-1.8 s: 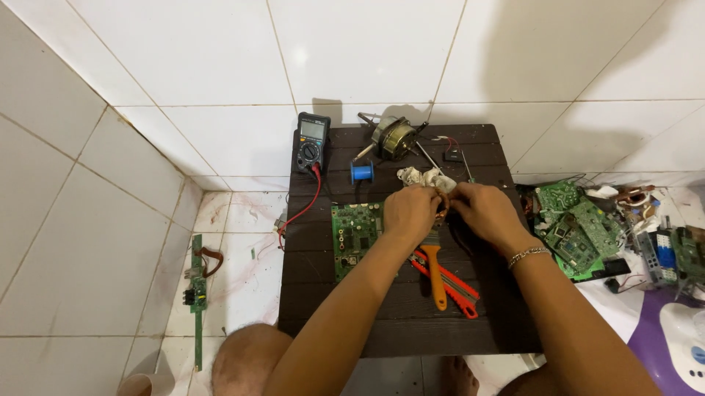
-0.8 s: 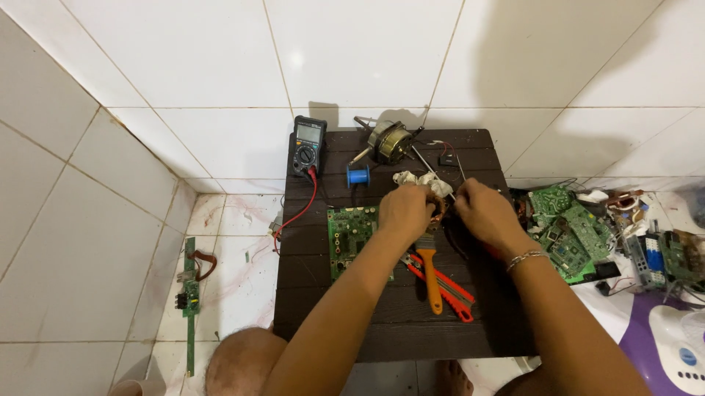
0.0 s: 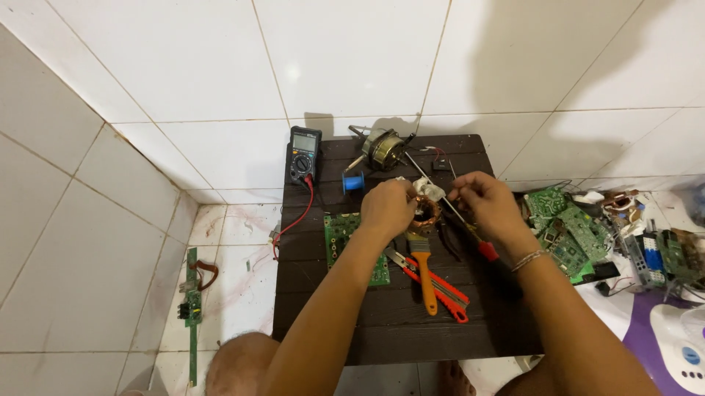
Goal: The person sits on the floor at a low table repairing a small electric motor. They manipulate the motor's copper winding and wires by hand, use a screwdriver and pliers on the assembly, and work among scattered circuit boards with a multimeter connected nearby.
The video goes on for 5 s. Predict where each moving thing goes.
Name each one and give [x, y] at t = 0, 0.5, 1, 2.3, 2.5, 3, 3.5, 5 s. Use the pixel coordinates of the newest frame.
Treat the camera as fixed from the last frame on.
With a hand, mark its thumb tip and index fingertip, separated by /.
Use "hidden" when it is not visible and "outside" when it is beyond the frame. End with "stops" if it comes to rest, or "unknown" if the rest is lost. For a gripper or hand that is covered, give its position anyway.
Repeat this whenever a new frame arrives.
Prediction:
left hand: [411, 202]/[411, 198] [407, 198]/[414, 196] [425, 204]/[424, 201] [444, 138]/[455, 145] [443, 133]/[459, 137] [485, 35]/[540, 35] unknown
right hand: [463, 193]/[454, 186] [432, 209]/[427, 207] [433, 202]/[427, 201] [462, 174]/[463, 174] [468, 176]/[472, 173] [454, 183]/[452, 169] [453, 200]/[440, 192] [538, 142]/[533, 183]

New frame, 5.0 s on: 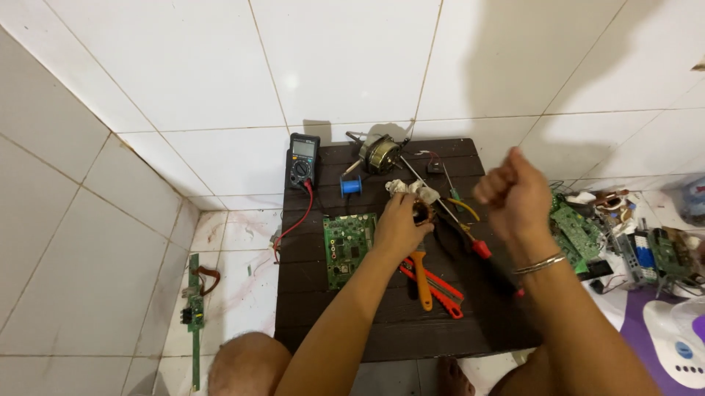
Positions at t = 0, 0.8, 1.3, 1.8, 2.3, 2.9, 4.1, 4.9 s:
copper-wound motor stator ring: [418, 213] [434, 217] [434, 217] [434, 217] [434, 217] [434, 217] [415, 207] [421, 206]
left hand: [433, 227]/[414, 198] [341, 164]/[355, 187] [455, 176]/[446, 190] [443, 176]/[431, 193] [450, 189]/[437, 193] [423, 188]/[419, 198] [420, 225]/[403, 190] [426, 227]/[418, 180]
right hand: [523, 143]/[519, 181] [546, 152]/[542, 156] [569, 219]/[554, 151] [505, 200]/[494, 197] [525, 187]/[515, 151] [463, 195]/[461, 188] [659, 167]/[662, 166] [467, 206]/[464, 200]

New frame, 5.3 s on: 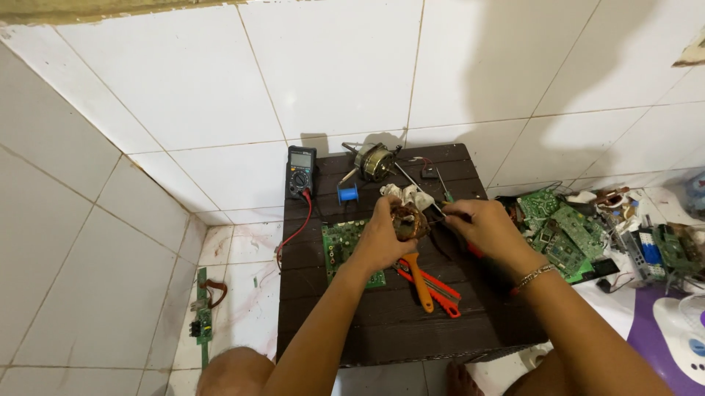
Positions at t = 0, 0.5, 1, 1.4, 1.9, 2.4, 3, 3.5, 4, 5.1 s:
left hand: [414, 241]/[397, 203] [414, 242]/[403, 206] [417, 242]/[405, 205] [418, 241]/[407, 205] [421, 239]/[409, 204] [416, 222]/[418, 222] [417, 206]/[414, 206] [422, 208]/[420, 213] [413, 208]/[418, 201] [464, 164]/[489, 173]
right hand: [450, 221]/[445, 213] [454, 220]/[457, 213] [448, 217]/[451, 214] [445, 221]/[448, 218] [441, 230]/[447, 228] [439, 230]/[442, 228] [452, 216]/[452, 212] [444, 215]/[436, 196] [435, 206]/[430, 186] [448, 213]/[454, 234]

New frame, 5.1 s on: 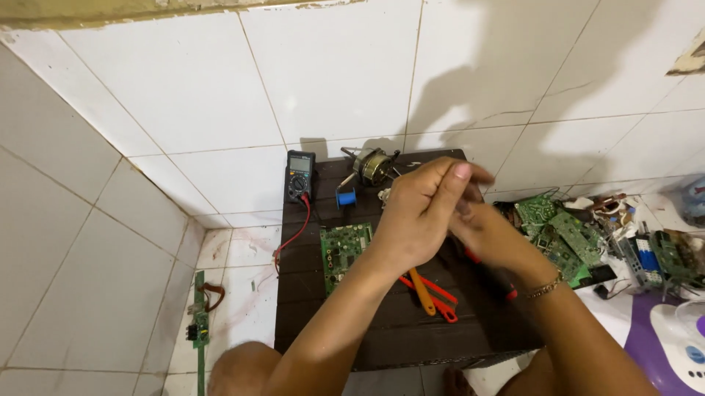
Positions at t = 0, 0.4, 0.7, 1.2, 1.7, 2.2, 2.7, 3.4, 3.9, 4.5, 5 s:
copper-wound motor stator ring: [418, 229] [417, 229] [419, 227] [432, 214] [424, 214] [419, 218] [420, 232] [416, 234] hidden hidden [404, 229]
left hand: [465, 171]/[488, 180] [435, 247]/[407, 204] [426, 248]/[412, 206] [440, 241]/[435, 191] [434, 241]/[426, 192] [427, 242]/[423, 196] [424, 254]/[426, 212] [416, 250]/[419, 232] [435, 214]/[434, 216] [417, 191]/[416, 159] [403, 197]/[407, 202]
right hand: [448, 219]/[454, 239] [554, 152]/[534, 157] [603, 161]/[584, 161] [509, 188]/[522, 165] [455, 218]/[453, 226] [451, 217]/[455, 229] [437, 222]/[446, 231] [447, 226]/[451, 234] [462, 210]/[463, 211] [473, 213]/[473, 210] [489, 206]/[486, 211]

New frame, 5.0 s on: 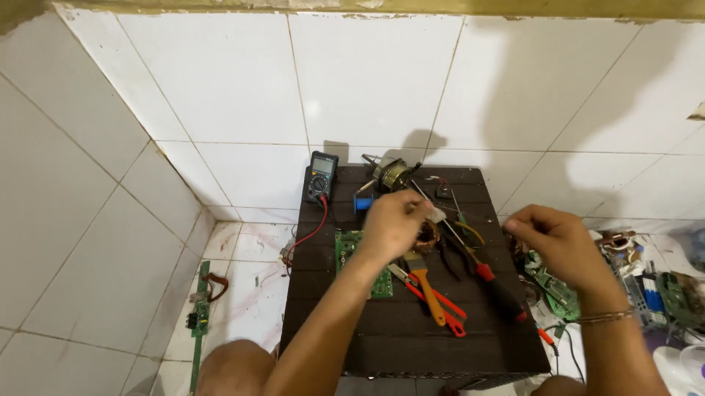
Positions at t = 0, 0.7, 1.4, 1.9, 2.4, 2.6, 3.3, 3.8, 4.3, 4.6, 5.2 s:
left hand: [427, 206]/[429, 212] [404, 247]/[405, 240] [407, 165]/[479, 217] [480, 229]/[479, 231] [469, 223]/[466, 218] [466, 221]/[462, 217] [424, 220]/[421, 220] [427, 218]/[420, 221] [421, 223]/[419, 224] stops
right hand: [510, 225]/[506, 230] [614, 201]/[611, 210] [509, 211]/[509, 219] [483, 239]/[486, 242] [470, 228]/[462, 215] [476, 227]/[473, 225] [459, 258]/[459, 256] [454, 259]/[454, 258] [457, 254]/[456, 255] [454, 256]/[454, 255] [451, 258]/[450, 259]

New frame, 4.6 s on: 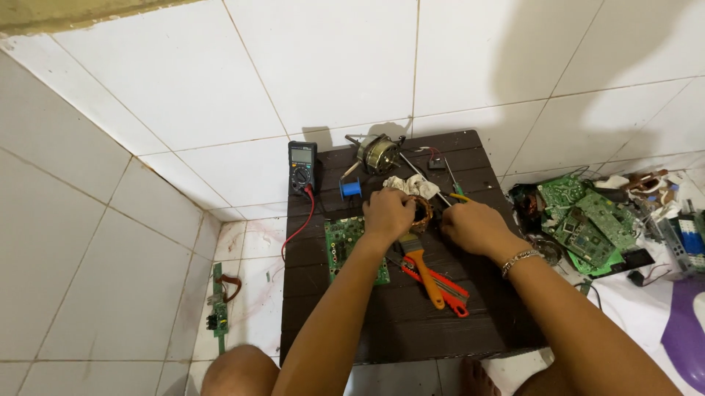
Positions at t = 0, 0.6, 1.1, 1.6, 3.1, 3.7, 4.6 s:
left hand: [411, 202]/[409, 202] [413, 204]/[412, 200] [411, 206]/[410, 202] [407, 209]/[411, 204] [417, 184]/[408, 192] [400, 198]/[406, 189] [472, 167]/[463, 178]
right hand: [448, 230]/[449, 228] [445, 233]/[446, 233] [444, 232]/[444, 232] [444, 229]/[443, 228] [455, 192]/[439, 176] [440, 222]/[443, 172] [694, 92]/[640, 57]

